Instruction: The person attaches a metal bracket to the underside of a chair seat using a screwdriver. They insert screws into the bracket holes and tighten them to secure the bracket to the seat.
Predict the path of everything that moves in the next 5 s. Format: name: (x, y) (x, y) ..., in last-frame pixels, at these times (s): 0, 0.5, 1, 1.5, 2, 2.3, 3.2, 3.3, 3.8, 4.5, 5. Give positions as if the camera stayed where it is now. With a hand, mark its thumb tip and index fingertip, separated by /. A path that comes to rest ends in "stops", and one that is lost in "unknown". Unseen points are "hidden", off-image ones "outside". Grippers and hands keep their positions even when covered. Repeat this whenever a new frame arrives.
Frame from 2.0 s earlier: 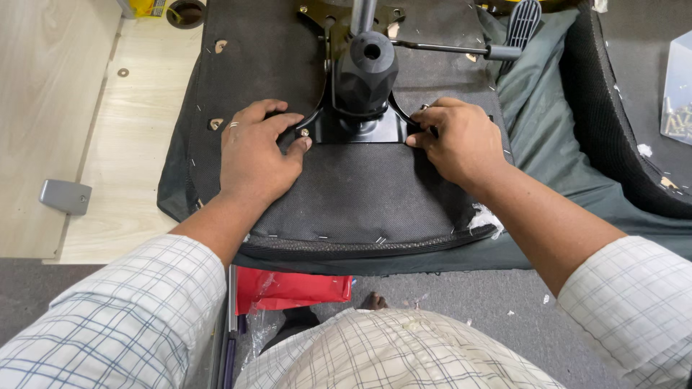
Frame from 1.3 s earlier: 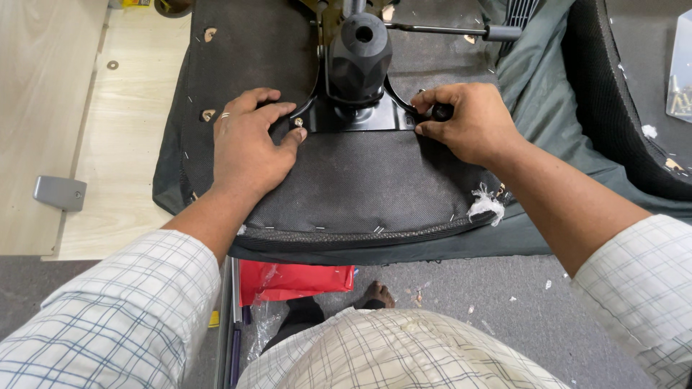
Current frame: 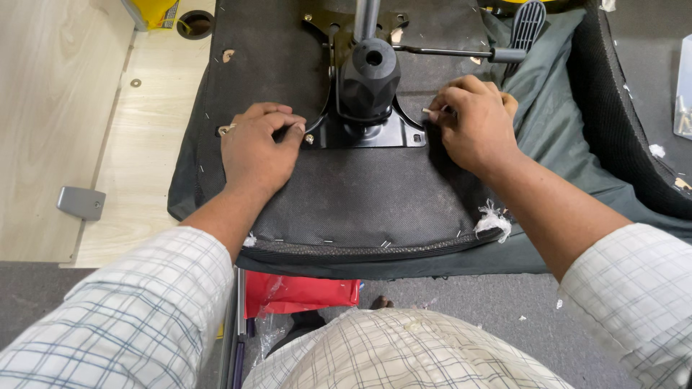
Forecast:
brass-coloured screw: (428, 111) (409, 131) (397, 138) (437, 107) (433, 117) (425, 127) (420, 131) (418, 132) (423, 133) (422, 132) (414, 133)
left hand: (300, 128)/(300, 125) (312, 127)/(307, 129) (328, 106)/(322, 106) (330, 100)/(323, 100) (328, 97)/(324, 96) (328, 98)/(326, 90) (330, 98)/(328, 89) (330, 98)/(328, 89) (329, 102)/(320, 84) (412, 156)/(412, 140) (410, 142)/(413, 120)
right hand: (437, 116)/(435, 111) (420, 135)/(414, 118) (400, 141)/(398, 102) (441, 107)/(445, 108) (442, 120)/(437, 111) (433, 124)/(435, 121) (427, 130)/(432, 127) (423, 133)/(431, 132) (430, 133)/(434, 129) (432, 128)/(435, 123) (424, 138)/(426, 126)

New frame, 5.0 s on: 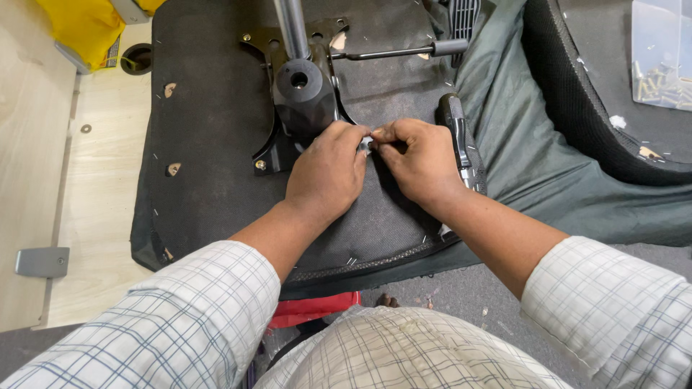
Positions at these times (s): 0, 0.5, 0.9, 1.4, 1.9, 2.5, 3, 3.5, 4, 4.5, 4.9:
left hand: (366, 155)/(365, 133) (365, 156)/(362, 133) (350, 171)/(352, 157) (326, 183)/(328, 163) (361, 175)/(363, 154) (366, 153)/(366, 143) (361, 152)/(366, 143) (365, 152)/(364, 139) (365, 154)/(365, 144) (367, 153)/(366, 144) (367, 151)/(365, 138)

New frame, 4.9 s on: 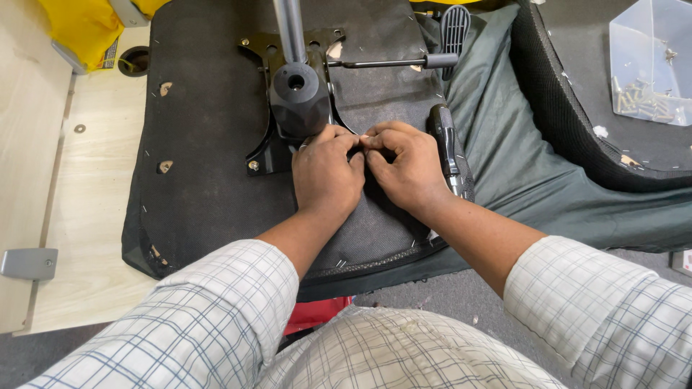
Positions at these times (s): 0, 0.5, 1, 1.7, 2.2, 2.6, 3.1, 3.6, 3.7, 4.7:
black-handled screwdriver: (449, 157) (449, 157) (449, 157) (449, 157) (449, 157) (449, 157) (464, 159) (483, 71) (462, 74) (392, 75)
left hand: (361, 154)/(360, 141) (362, 155)/(360, 146) (363, 154)/(361, 146) (364, 156)/(361, 150) (363, 158)/(360, 150) (367, 152)/(361, 151) (367, 152)/(359, 157) (366, 153)/(357, 153) stops
right hand: (369, 149)/(369, 144) (371, 151)/(369, 142) (372, 152)/(366, 143) (375, 150)/(375, 146) (374, 154)/(373, 148) (429, 120)/(429, 107) (444, 133)/(466, 116) (490, 64)/(576, 3) (467, 62)/outside (402, 42)/outside

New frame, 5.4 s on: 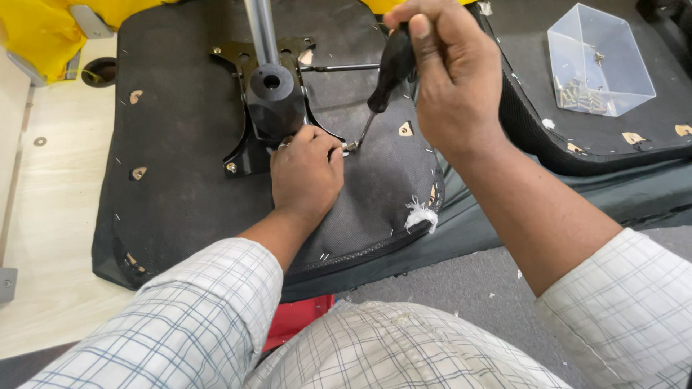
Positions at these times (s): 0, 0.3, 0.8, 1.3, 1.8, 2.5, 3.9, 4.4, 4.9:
black-handled screwdriver: (387, 82) (423, 90) (421, 193) (390, 148) (385, 144) (386, 144) hidden hidden (418, 163)
brass-coloured screw: (350, 147) (347, 145) (357, 153) (361, 145) (361, 143) (363, 138) (342, 139) (341, 141) (357, 134)
left hand: (339, 154)/(339, 151) (331, 158)/(330, 143) (339, 159)/(331, 143) (327, 155)/(329, 149) (300, 150)/(261, 139) (245, 134)/(245, 99) (242, 160)/(240, 162) stops
right hand: (410, 25)/(397, 26) (450, 54)/(467, 43) (365, 159)/(363, 141) (368, 149)/(376, 144) (369, 147)/(376, 141) (369, 142)/(375, 134) (343, 140)/(355, 140) (339, 138)/(348, 135) (357, 134)/(357, 135)

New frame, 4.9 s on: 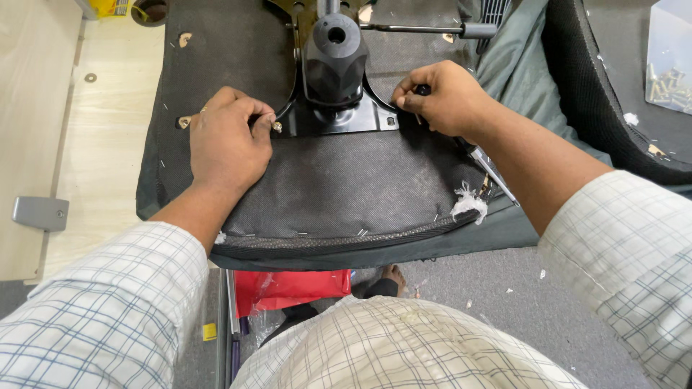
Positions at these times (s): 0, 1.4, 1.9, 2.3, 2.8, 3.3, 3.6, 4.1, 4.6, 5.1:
black-handled screwdriver: (463, 143) hidden hidden hidden hidden hidden (423, 106) (420, 107) (464, 153) (468, 158)
brass-coloured screw: (399, 103) (385, 113) (385, 111) (386, 114) (386, 115) (386, 114) (395, 118) (395, 116) (401, 113) (403, 116)
right hand: (399, 103)/(398, 105) (387, 112)/(385, 103) (385, 108)/(387, 100) (385, 112)/(386, 103) (385, 114)/(389, 105) (384, 113)/(388, 103) (395, 119)/(393, 107) (399, 114)/(393, 103) (404, 113)/(404, 110) (403, 125)/(400, 109)

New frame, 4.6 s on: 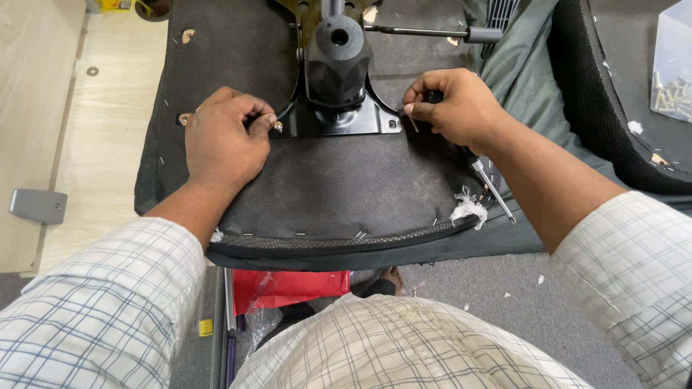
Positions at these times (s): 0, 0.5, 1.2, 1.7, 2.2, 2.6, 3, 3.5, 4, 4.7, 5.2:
black-handled screwdriver: (467, 153) (471, 159) (455, 149) (458, 151) (453, 158) (456, 163) (454, 165) (454, 166) (460, 159) (495, 105) (480, 118)
brass-coloured screw: (403, 111) (405, 114) (393, 118) (391, 120) (388, 119) (390, 122) (388, 121) (388, 119) (395, 114) stops
left hand: (269, 119)/(269, 121) (261, 114)/(266, 110) (384, 143)/(383, 128) (378, 145)/(382, 130) (371, 146)/(377, 129) (370, 144)/(376, 127) (371, 145)/(377, 128) (389, 129)/(383, 98) (392, 124)/(394, 95) (397, 122)/(398, 112) (396, 119)/(397, 112)
right hand: (406, 111)/(407, 108) (406, 123)/(403, 107) (398, 109)/(401, 104) (396, 115)/(403, 108) (396, 113)/(401, 110) (396, 118)/(404, 112) (396, 119)/(402, 112) (398, 121)/(400, 112) (419, 101)/(408, 89) (511, 53)/outside (498, 58)/(507, 41)

